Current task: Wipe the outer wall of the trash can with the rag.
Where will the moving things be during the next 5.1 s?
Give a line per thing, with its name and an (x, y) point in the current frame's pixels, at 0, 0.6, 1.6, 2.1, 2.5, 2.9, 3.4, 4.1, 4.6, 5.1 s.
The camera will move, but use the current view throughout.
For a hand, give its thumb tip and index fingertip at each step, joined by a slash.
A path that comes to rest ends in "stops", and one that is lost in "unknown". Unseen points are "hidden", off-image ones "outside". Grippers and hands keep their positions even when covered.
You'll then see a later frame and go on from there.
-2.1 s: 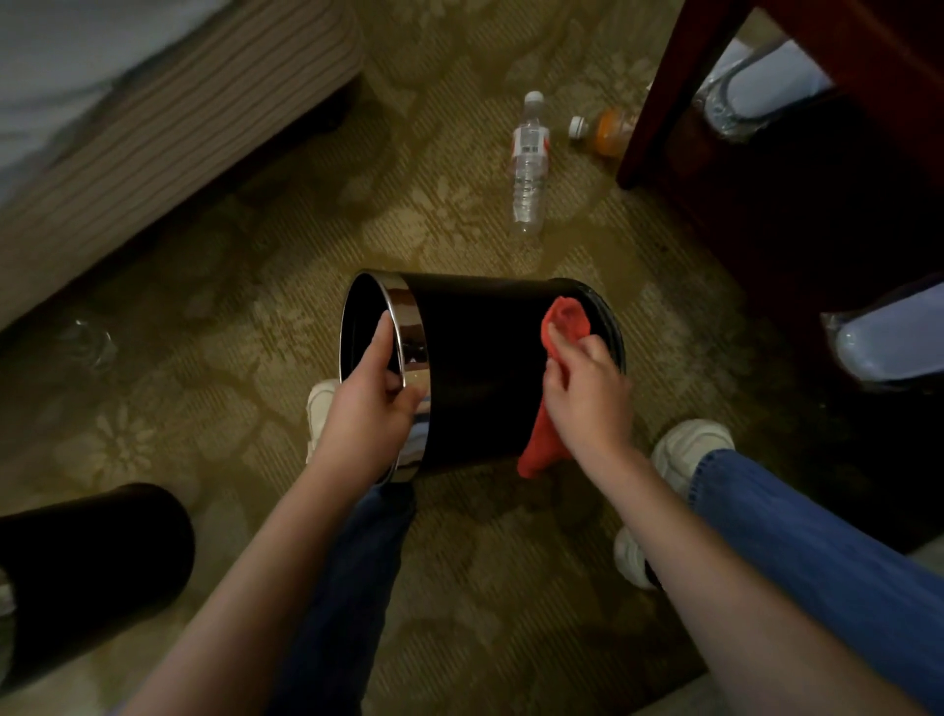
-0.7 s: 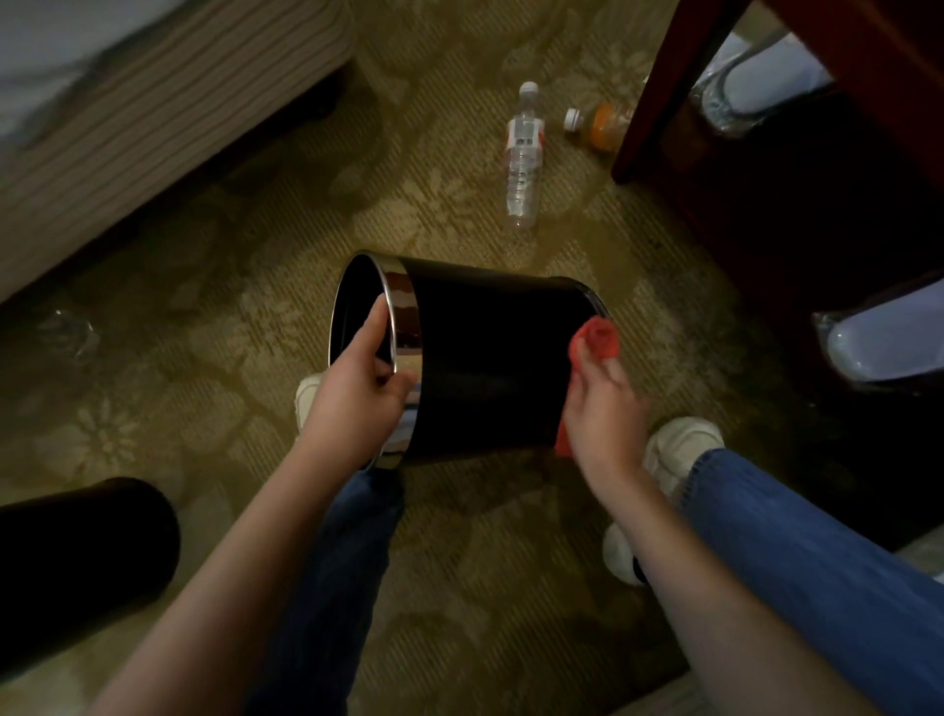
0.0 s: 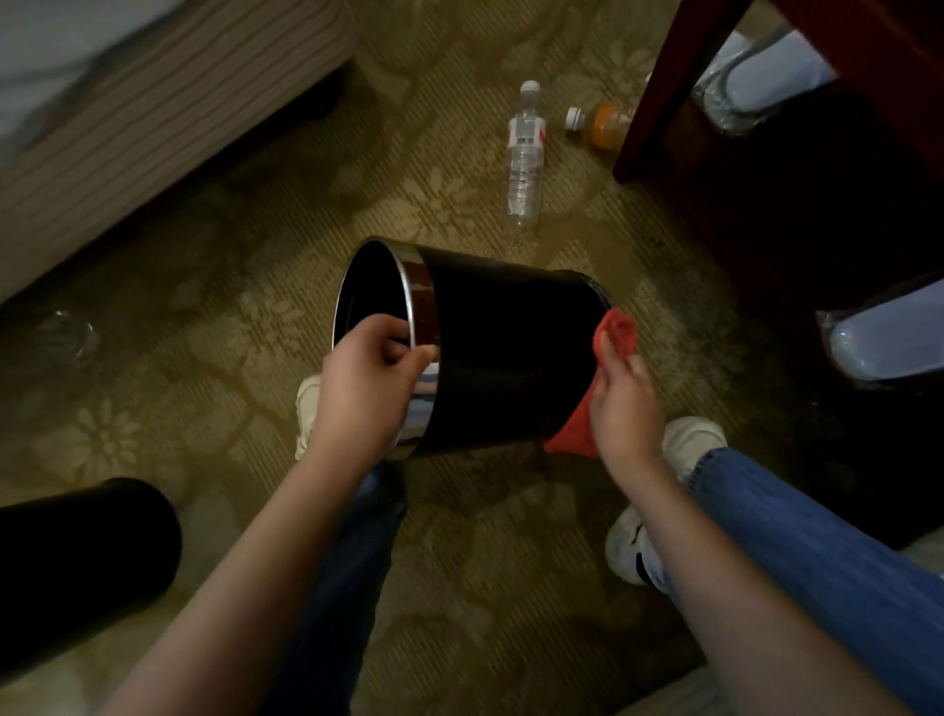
black trash can with chrome rim: (469, 351) (463, 343) (473, 327) (463, 369) (470, 366) (463, 369) stops
red rag: (600, 381) (583, 373) (609, 376) (585, 373) (467, 345) (594, 387) (495, 371) (527, 396) (454, 341) (547, 340)
left hand: (427, 343)/(420, 326) (406, 386)/(389, 325) (450, 360)/(451, 284) (422, 348)/(419, 304) (416, 350)/(413, 313) (410, 357)/(411, 313) (400, 354)/(400, 313) (378, 349)/(367, 307) (420, 348)/(418, 320) (416, 348)/(410, 300)
right hand: (601, 366)/(600, 326) (579, 348)/(582, 312) (611, 345)/(620, 316) (573, 351)/(575, 315) (441, 364)/(428, 315) (596, 369)/(587, 330) (502, 371)/(483, 324) (536, 376)/(523, 336) (445, 351)/(430, 298) (525, 358)/(509, 316)

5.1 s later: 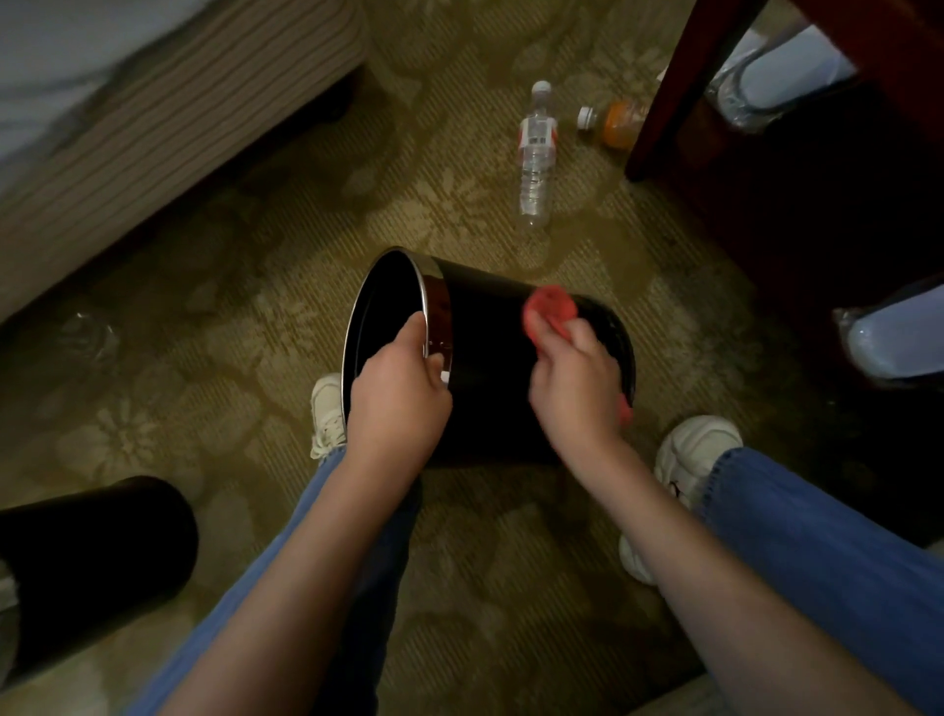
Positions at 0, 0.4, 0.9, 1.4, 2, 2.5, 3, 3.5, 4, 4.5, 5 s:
black trash can with chrome rim: (481, 363) (483, 363) (487, 362) (480, 359) (478, 360) (476, 358) (485, 349) (485, 344) (491, 346) stops
red rag: (563, 340) (563, 386) (477, 353) (557, 357) (593, 395) (512, 389) (559, 379) (561, 374) (474, 349) (468, 378) (498, 355)
left hand: (435, 347)/(428, 300) (451, 347)/(446, 299) (448, 344)/(446, 311) (411, 338)/(407, 299) (403, 338)/(402, 300) (406, 331)/(401, 297) (430, 333)/(433, 330) (417, 341)/(424, 332) (436, 331)/(438, 343) (435, 327)/(440, 344) (461, 328)/(466, 337)
right hand: (541, 357)/(524, 315) (571, 342)/(559, 307) (466, 351)/(457, 302) (542, 362)/(538, 320) (587, 371)/(588, 335) (518, 366)/(512, 323) (563, 350)/(561, 309) (561, 345)/(559, 305) (467, 335)/(457, 286) (465, 363)/(457, 320) (492, 355)/(481, 315)

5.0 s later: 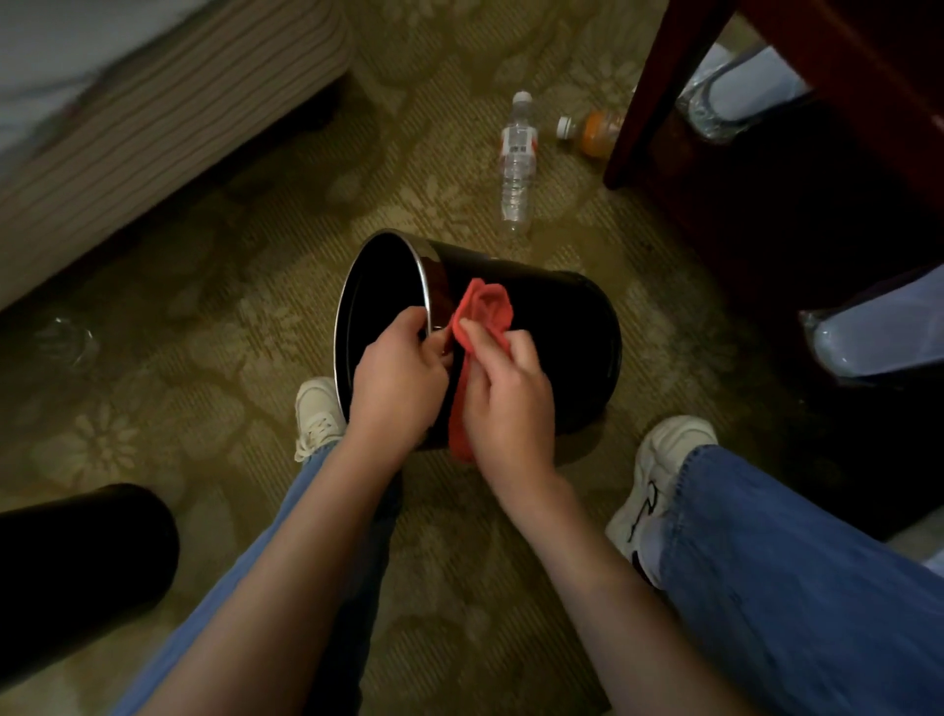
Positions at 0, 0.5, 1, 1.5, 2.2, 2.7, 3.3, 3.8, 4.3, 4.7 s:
red rag: (475, 354) (477, 363) (472, 331) (468, 333) (472, 367) (456, 372) (465, 365) (467, 369) (476, 373) (490, 364)
left hand: (439, 328)/(445, 337) (429, 336)/(437, 338) (437, 318)/(441, 332) (434, 315)/(436, 331) (443, 309)/(445, 319) (418, 326)/(419, 338) (421, 316)/(423, 328) (432, 316)/(431, 331) (445, 306)/(445, 321) (448, 309)/(450, 331)
right hand: (469, 354)/(458, 315) (470, 365)/(461, 327) (462, 293)/(453, 258) (458, 284)/(452, 251) (467, 383)/(458, 360) (451, 387)/(441, 365) (467, 360)/(455, 338) (467, 374)/(455, 348) (472, 394)/(461, 374) (500, 359)/(490, 337)

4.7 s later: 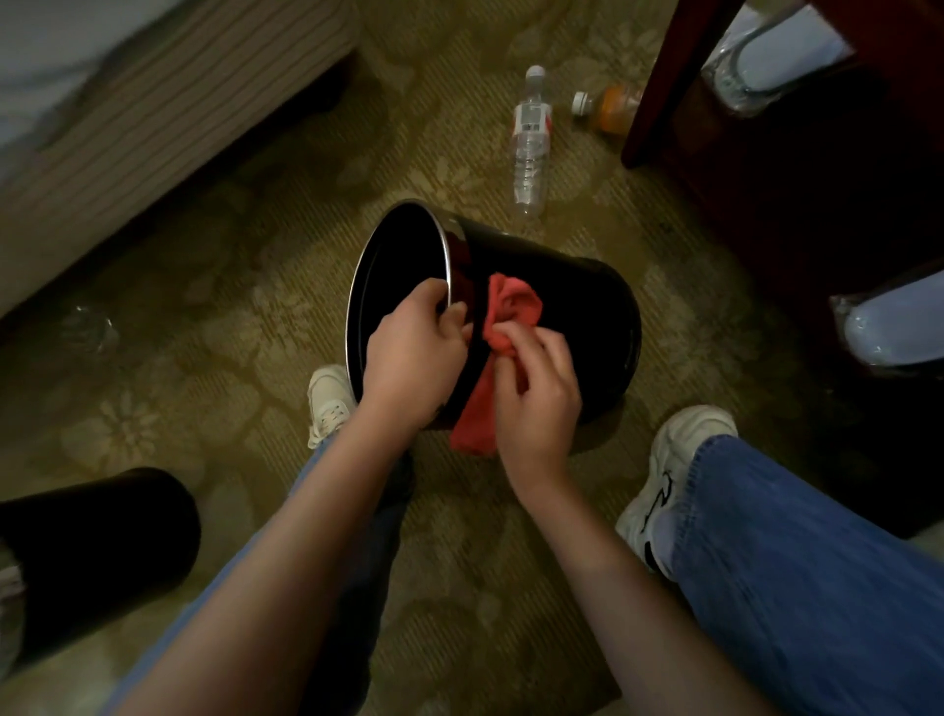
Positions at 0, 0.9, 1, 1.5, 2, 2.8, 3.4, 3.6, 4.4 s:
black trash can with chrome rim: (487, 322) (476, 333) (477, 333) (481, 328) (475, 327) (483, 321) (467, 321) stops
red rag: (499, 354) (545, 371) (572, 373) (481, 316) (487, 316) (617, 375) (521, 352) (599, 357) (473, 332)
left hand: (455, 298)/(456, 320) (400, 319)/(406, 314) (409, 319)/(413, 316) (418, 313)/(421, 326) (442, 305)/(444, 326) (489, 292)/(488, 293) (403, 301)/(408, 305) (401, 301)/(406, 303) (383, 303)/(390, 317)
right hand: (509, 349)/(498, 325) (551, 342)/(550, 309) (576, 342)/(578, 312) (453, 336)/(448, 292) (469, 336)/(459, 283) (633, 333)/(628, 306) (527, 326)/(515, 285) (599, 329)/(598, 301) (449, 342)/(453, 296)

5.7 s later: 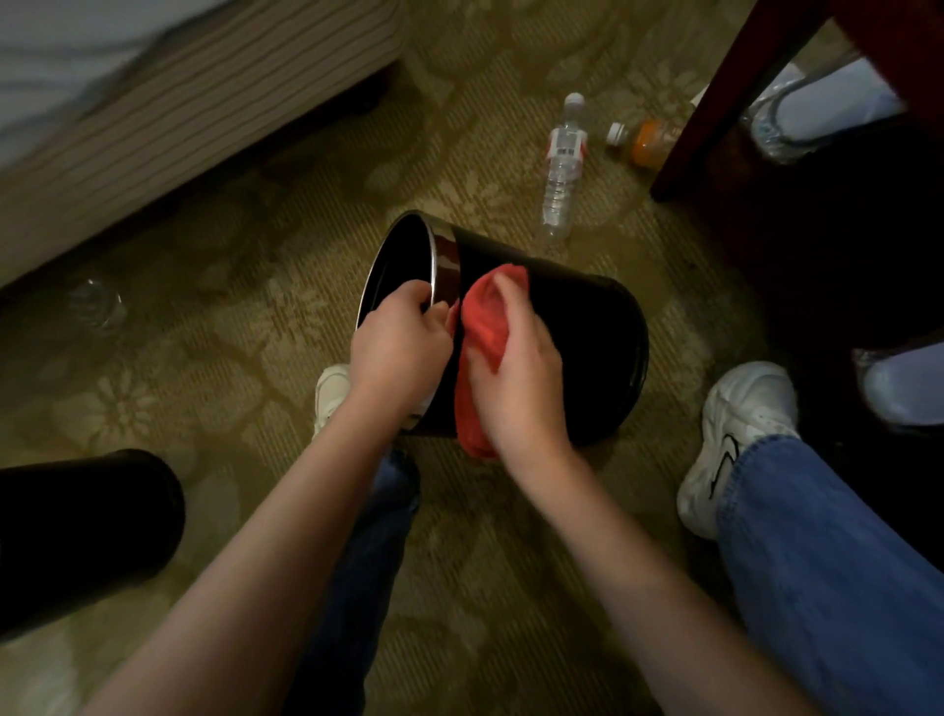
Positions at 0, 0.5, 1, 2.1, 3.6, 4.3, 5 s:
red rag: (487, 345) (487, 349) (487, 352) (610, 389) (537, 377) (505, 367) (484, 350)
left hand: (442, 296)/(440, 316) (450, 290)/(441, 318) (451, 291)/(445, 315) (459, 297)/(462, 313) (426, 294)/(430, 302) (447, 297)/(451, 314) (455, 300)/(452, 326)
right hand: (468, 341)/(495, 266) (476, 339)/(539, 252) (461, 352)/(530, 265) (628, 344)/(641, 316) (541, 350)/(548, 305) (505, 349)/(508, 295) (474, 342)/(479, 286)

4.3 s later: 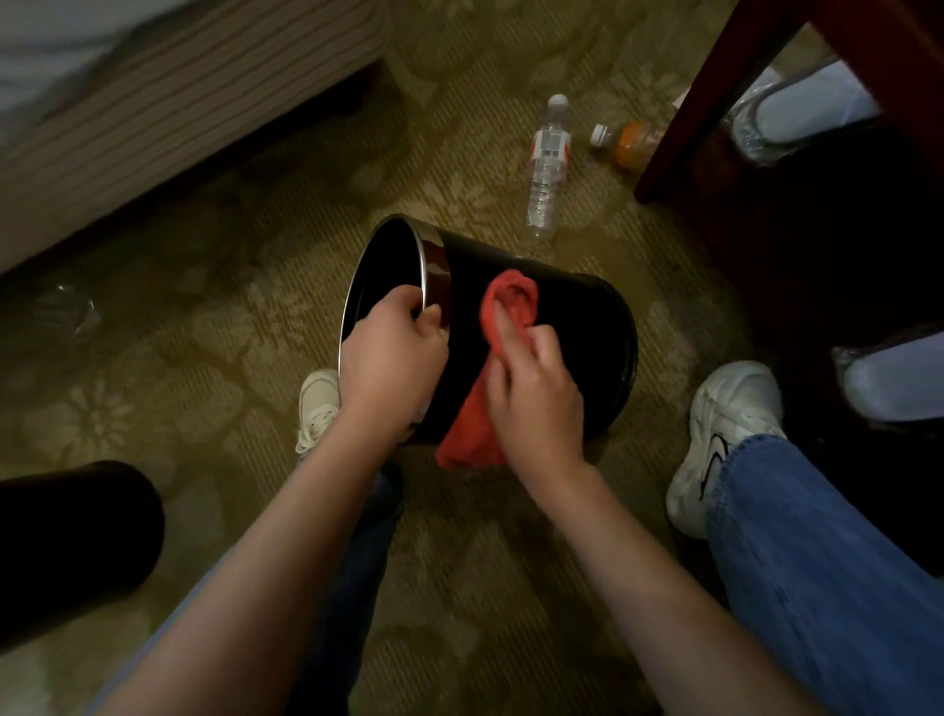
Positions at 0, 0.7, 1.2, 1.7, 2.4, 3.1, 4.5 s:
black trash can with chrome rim: (484, 337) (485, 337) (491, 331) (489, 320) (486, 351) (485, 354) (470, 358)
red rag: (493, 372) (471, 355) (597, 382) (587, 363) (482, 345) (477, 365) (458, 358)
left hand: (432, 301)/(437, 318) (440, 305)/(438, 331) (455, 292)/(446, 318) (422, 321)/(420, 352) (414, 312)/(416, 346) (414, 325)/(416, 354) (407, 344)/(404, 378)
right hand: (492, 353)/(494, 299) (460, 347)/(465, 290) (607, 348)/(613, 309) (591, 324)/(603, 287) (479, 337)/(466, 278) (483, 333)/(466, 278) (448, 349)/(438, 300)

